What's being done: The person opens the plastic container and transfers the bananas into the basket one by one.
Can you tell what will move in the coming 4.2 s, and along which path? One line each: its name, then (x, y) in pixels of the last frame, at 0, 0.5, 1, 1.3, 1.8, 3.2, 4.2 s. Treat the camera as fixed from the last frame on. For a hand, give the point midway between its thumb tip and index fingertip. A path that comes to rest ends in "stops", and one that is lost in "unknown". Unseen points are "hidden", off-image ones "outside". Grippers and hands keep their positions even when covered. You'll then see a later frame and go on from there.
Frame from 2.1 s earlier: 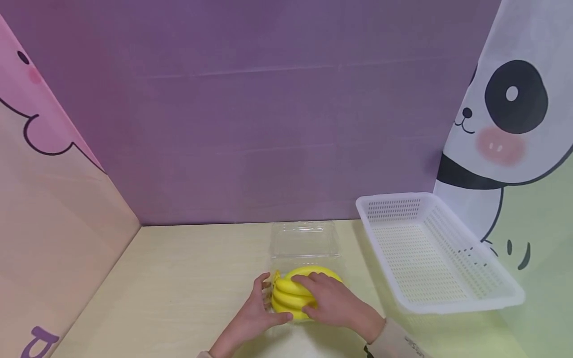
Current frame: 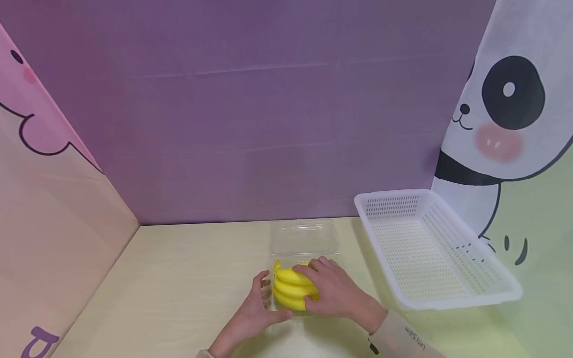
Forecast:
bunch of three yellow bananas: (299, 288) (299, 285) (302, 278) (304, 276) (311, 272) (333, 262) (354, 260)
right hand: (292, 281) (295, 276) (299, 270) (301, 268) (309, 265) (332, 256) (354, 256)

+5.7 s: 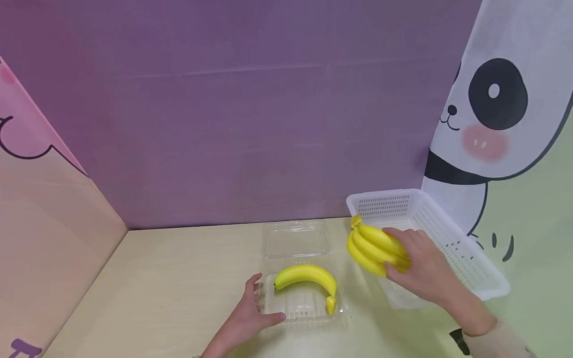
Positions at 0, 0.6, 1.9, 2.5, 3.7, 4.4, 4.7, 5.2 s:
bunch of three yellow bananas: (377, 250) (393, 244) (412, 241) (419, 242) (427, 248) (430, 253) stops
right hand: (375, 246) (390, 241) (406, 235) (411, 235) (416, 239) (416, 244) (417, 246) (419, 248)

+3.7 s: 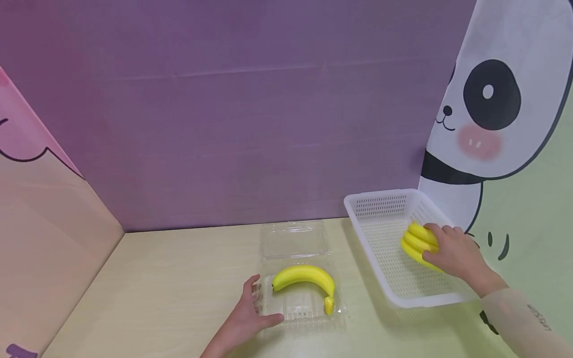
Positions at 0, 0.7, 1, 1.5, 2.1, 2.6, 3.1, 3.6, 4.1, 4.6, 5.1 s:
bunch of three yellow bananas: (424, 248) (427, 252) (428, 254) (429, 254) (429, 256) stops
right hand: (413, 239) (413, 244) (414, 245) (416, 247) (418, 250) (421, 246) (417, 244) (408, 241) (400, 243) (392, 246) (386, 248)

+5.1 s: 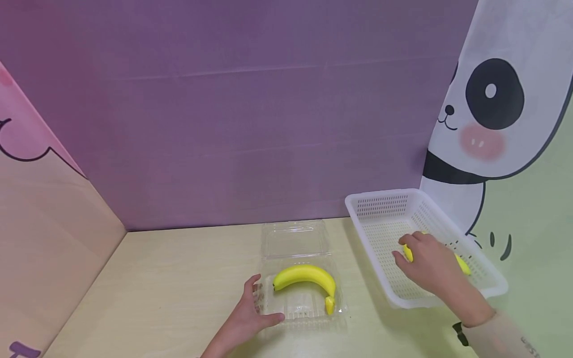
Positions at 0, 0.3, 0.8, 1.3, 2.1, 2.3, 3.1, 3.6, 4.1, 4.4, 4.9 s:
right hand: (387, 248) (383, 249) (376, 250) (367, 251) (349, 257) (344, 257) (328, 260) (320, 259) (313, 258) (308, 260) (302, 261)

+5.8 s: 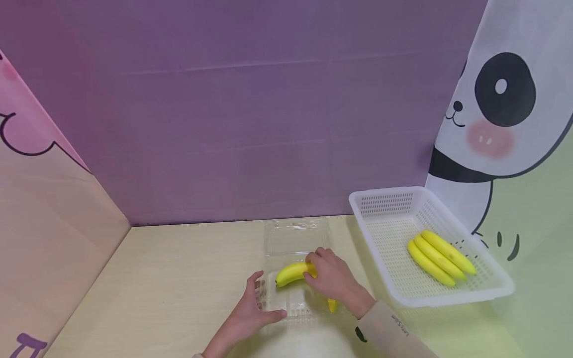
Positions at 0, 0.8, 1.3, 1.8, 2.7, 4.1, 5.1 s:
single yellow banana: (311, 271) (308, 274) (306, 275) (305, 273) (306, 264) (323, 251) (342, 244)
right hand: (299, 267) (294, 271) (292, 273) (291, 270) (293, 263) (312, 250) (331, 243)

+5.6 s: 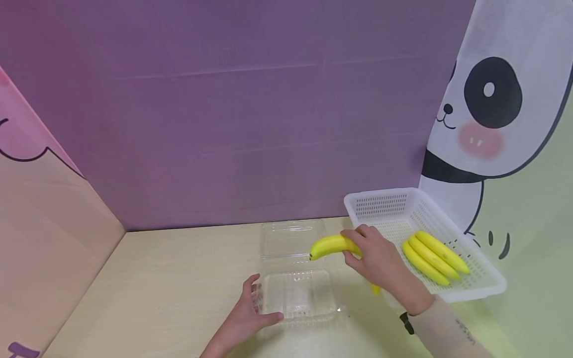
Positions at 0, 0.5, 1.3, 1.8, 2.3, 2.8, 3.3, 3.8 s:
single yellow banana: (346, 243) (358, 240) (372, 236) (381, 233) (390, 232) (398, 232) (402, 234) (402, 239)
right hand: (336, 242) (347, 239) (360, 235) (369, 232) (378, 231) (387, 232) (391, 233) (391, 238)

